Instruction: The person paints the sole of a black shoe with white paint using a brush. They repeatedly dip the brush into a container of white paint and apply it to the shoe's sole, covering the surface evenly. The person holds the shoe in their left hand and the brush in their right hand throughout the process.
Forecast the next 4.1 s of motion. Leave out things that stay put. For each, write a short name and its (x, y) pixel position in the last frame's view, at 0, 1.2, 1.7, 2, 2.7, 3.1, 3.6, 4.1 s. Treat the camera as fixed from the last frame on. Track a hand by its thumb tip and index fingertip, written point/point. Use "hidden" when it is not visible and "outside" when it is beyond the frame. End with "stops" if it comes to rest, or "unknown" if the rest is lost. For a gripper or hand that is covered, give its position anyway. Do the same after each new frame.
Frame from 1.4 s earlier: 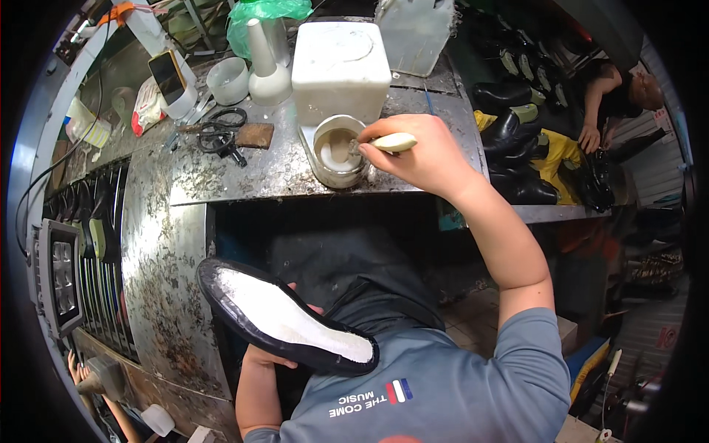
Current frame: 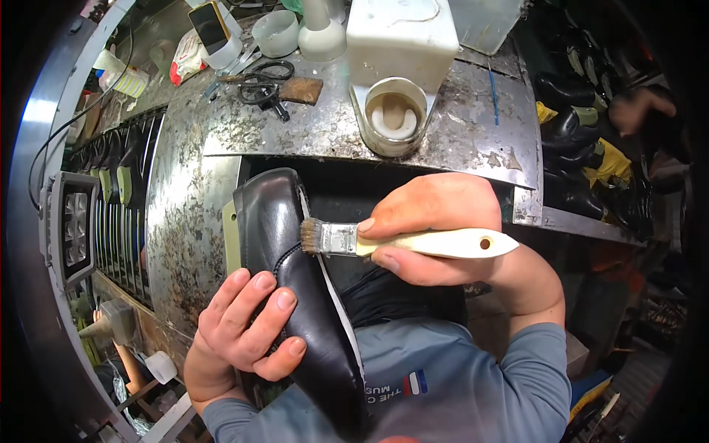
black leather shoe with white underside: (305, 299) (298, 279) (304, 282) (311, 281) (304, 266) (308, 281) (303, 285) (299, 289)
paintbrush with pale wooden handle: (404, 240) (453, 354) (456, 358) (448, 353) (425, 282) (410, 283) (422, 319) (436, 115)
left hand: (288, 323)/(305, 338) (257, 252)/(252, 236) (301, 268)/(261, 223) (330, 298)/(307, 246) (328, 351)/(317, 262) (294, 333)/(323, 261) (265, 301)/(306, 252) (249, 297)/(292, 258)
right hand: (373, 256)/(370, 230) (424, 368)/(409, 354) (433, 377)/(419, 361) (429, 362)/(407, 351) (395, 294)/(363, 276) (374, 293)/(365, 281) (394, 331)/(390, 327) (421, 116)/(423, 109)

